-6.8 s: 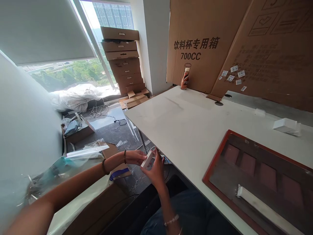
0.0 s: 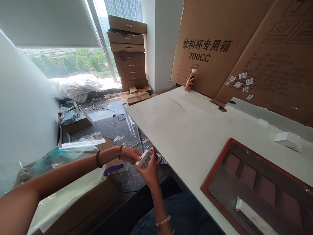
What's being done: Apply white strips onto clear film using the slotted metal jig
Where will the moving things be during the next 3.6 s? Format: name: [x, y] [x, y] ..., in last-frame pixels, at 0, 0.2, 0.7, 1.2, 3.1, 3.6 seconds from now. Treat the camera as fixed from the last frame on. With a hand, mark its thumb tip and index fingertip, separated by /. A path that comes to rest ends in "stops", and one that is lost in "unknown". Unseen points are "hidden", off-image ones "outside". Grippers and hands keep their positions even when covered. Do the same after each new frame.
stack of white strips: [144, 159] [145, 157] [141, 160] [141, 161] [140, 165] [140, 164]

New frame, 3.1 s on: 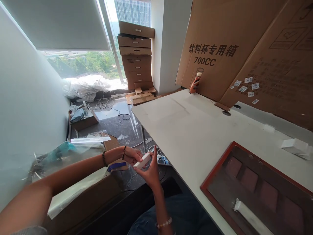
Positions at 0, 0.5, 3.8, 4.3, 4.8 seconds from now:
stack of white strips: [143, 161] [143, 161] [130, 152] [104, 134] [109, 126]
left hand: [141, 162]/[145, 168] [141, 161]/[145, 166] [124, 163]/[134, 155] [92, 154]/[111, 135] [104, 127]/[116, 126]

